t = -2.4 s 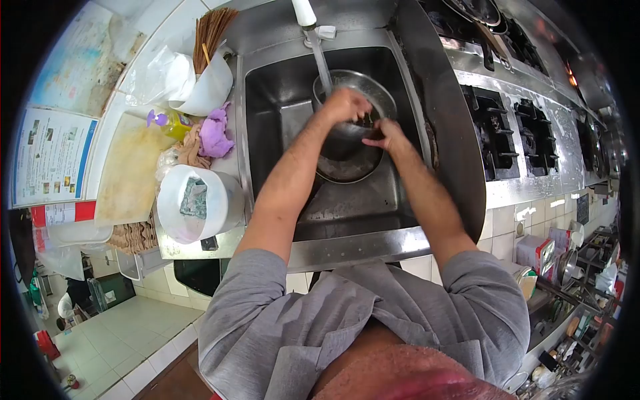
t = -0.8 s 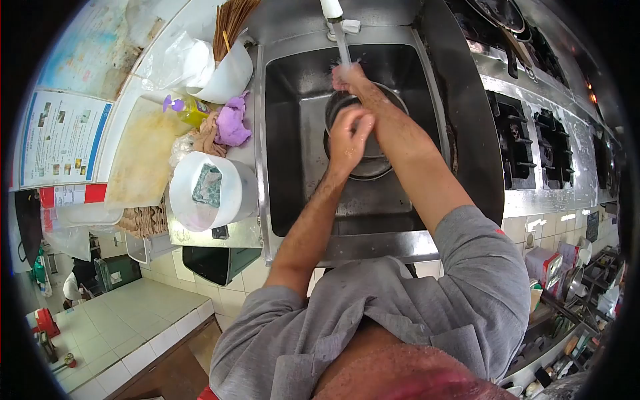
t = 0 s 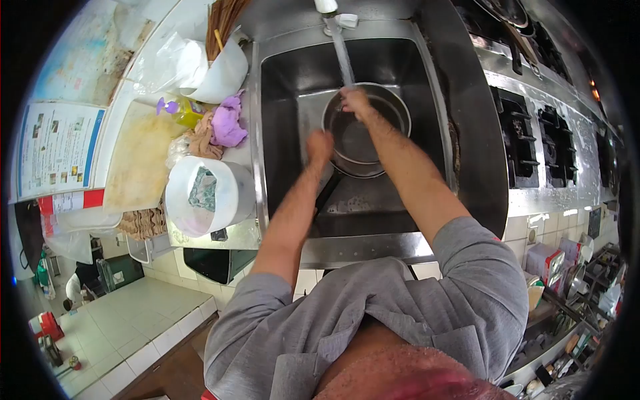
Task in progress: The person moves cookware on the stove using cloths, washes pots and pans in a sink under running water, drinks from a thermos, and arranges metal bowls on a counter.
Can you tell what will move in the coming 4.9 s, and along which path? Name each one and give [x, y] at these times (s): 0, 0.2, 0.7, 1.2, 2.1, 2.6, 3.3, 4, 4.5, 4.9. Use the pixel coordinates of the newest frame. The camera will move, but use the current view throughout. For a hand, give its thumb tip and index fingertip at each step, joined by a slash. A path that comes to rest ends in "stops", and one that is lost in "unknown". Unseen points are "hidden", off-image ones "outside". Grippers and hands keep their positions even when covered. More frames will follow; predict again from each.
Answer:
stainless steel pot: [367, 124] [367, 124] [364, 131] [352, 106] [345, 147] [361, 118] [374, 137] [374, 103] [360, 116] [361, 123]
black frying pan: [358, 168] [358, 168] [358, 168] [358, 168] [358, 168] [358, 161] [330, 141] [340, 136] [350, 154] [364, 156]
left hand: [328, 133]/[326, 137] [362, 172]/[362, 176] [352, 59]/[355, 57] [334, 65]/[336, 62] [298, 115]/[301, 114] [335, 196]/[330, 189] [329, 209]/[325, 210] [337, 193]/[333, 194] [342, 198]/[335, 194] [350, 174]/[344, 163]
right hand: [341, 89]/[340, 91] [346, 84]/[343, 81] [384, 167]/[382, 162] [381, 68]/[387, 77] [360, 132]/[369, 122] [362, 145]/[366, 140] [373, 121]/[381, 105] [364, 131]/[369, 126] [367, 153]/[368, 150] [373, 158]/[369, 152]

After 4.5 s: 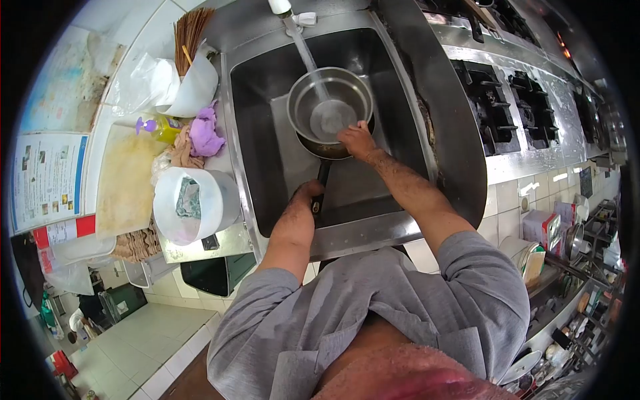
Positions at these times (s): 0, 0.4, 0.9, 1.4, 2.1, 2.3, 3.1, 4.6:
stainless steel pot: [330, 107] [332, 114] [343, 124] [343, 124] [343, 124] [343, 124] [343, 124] hidden
black frying pan: [328, 148] [342, 147] [342, 147] [342, 147] hidden hidden hidden hidden
dark pan stacked with mesh strainers: outside outside outside outside outside outside outside [603, 238]
left hand: [326, 192]/[319, 189] [329, 165]/[322, 156] [355, 201]/[353, 181] [541, 253]/[543, 234] [504, 61]/[487, 53] [469, 31]/[458, 29] [497, 27]/[495, 29] [588, 251]/[588, 251]
right hand: [342, 142]/[343, 139] [349, 146]/[345, 142] [411, 274]/[410, 250] [493, 294]/[496, 286] [512, 268]/[510, 267] [524, 258]/[521, 258] [529, 244]/[526, 245] [561, 334]/[558, 344]

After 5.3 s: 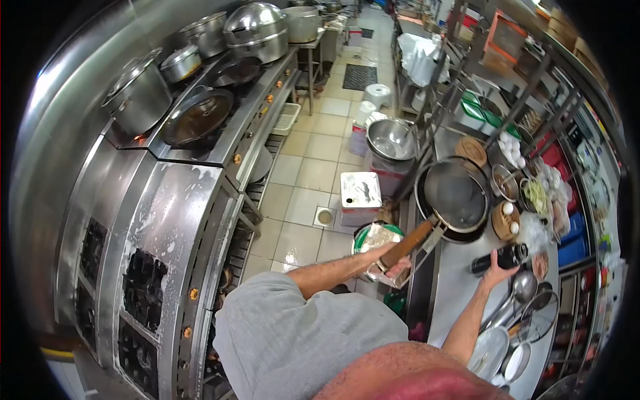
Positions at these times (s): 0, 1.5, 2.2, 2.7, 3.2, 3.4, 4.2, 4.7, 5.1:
dark pan stacked with mesh strainers: [455, 197] [474, 200] stops
black thermos: [499, 260] [494, 292] [308, 170] [264, 127] [271, 86] [271, 77] [264, 63] [269, 64] [271, 66]
left hand: [403, 245]/[405, 260] [416, 254]/[414, 248] [304, 204]/[301, 168] [277, 130]/[271, 122] [284, 81]/[275, 76] [279, 72]/[271, 67] [283, 48]/[269, 49] [289, 48]/[275, 49] [291, 50]/[275, 53]
right hand: [495, 250]/[518, 257] [498, 301]/[533, 287] [275, 180]/[301, 125] [315, 138]/[319, 133] [301, 103]/[301, 106] [294, 97]/[293, 100] [288, 66]/[286, 70] [286, 71]/[285, 71] [286, 74]/[287, 73]

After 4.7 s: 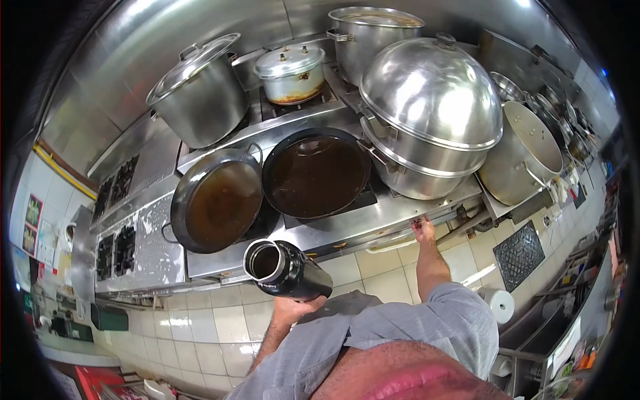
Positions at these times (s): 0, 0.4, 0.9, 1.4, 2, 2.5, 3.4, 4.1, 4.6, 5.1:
black thermos: [288, 271] [292, 278] [293, 284] [248, 305] [192, 363] [159, 376] [112, 345] [102, 371] [97, 385] hidden
left hand: [323, 303]/[310, 268] [326, 307]/[308, 270] [329, 308]/[315, 280] [310, 307]/[272, 268] [201, 336]/[168, 317] [136, 361]/[117, 357] [87, 373]/[81, 374] unknown
right hand: [421, 215]/[421, 212] [418, 217]/[423, 214] [416, 218]/[424, 214] [399, 241]/[404, 235] [333, 278]/[333, 273] [273, 298]/[272, 293] [193, 312]/[194, 311] [176, 331]/[177, 329] [167, 346]/[169, 344] [143, 346]/[145, 345]

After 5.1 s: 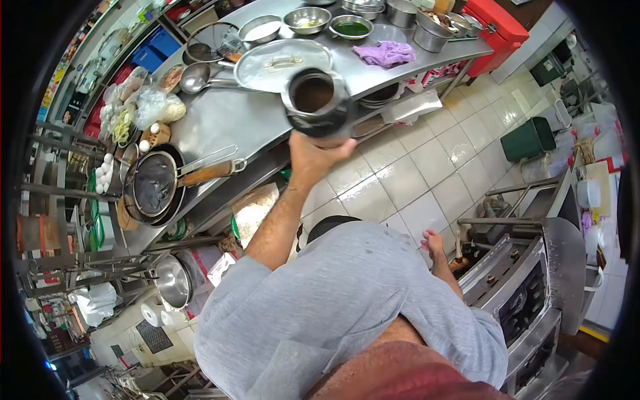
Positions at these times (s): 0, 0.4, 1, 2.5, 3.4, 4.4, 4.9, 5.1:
black thermos: [318, 107] [251, 105] [221, 90] hidden [221, 92] stops
left hand: [355, 142]/[336, 119] [286, 105]/[258, 106] [268, 76]/[249, 84] [543, 174]/[544, 179] [497, 174]/[494, 180] [411, 27]/[401, 25] [388, 11]/[375, 10] [372, 8]/[364, 9]
right hand: [423, 232]/[424, 230] [426, 214]/[427, 214] [441, 182]/[445, 183] [549, 199]/[551, 206] [449, 59]/[439, 58] [352, 4]/[344, 6] [349, 2]/[344, 3] outside

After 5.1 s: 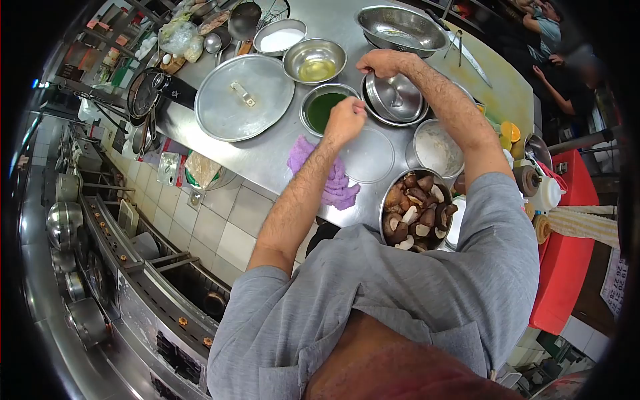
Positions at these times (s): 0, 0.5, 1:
stack of small steel bowls: [394, 95] [405, 76] [421, 68]
left hand: [364, 112]/[360, 105] [369, 93]/[357, 87] [394, 65]/[385, 63]
right hand: [378, 72]/[371, 71] [416, 49]/[409, 43] [447, 43]/[438, 34]

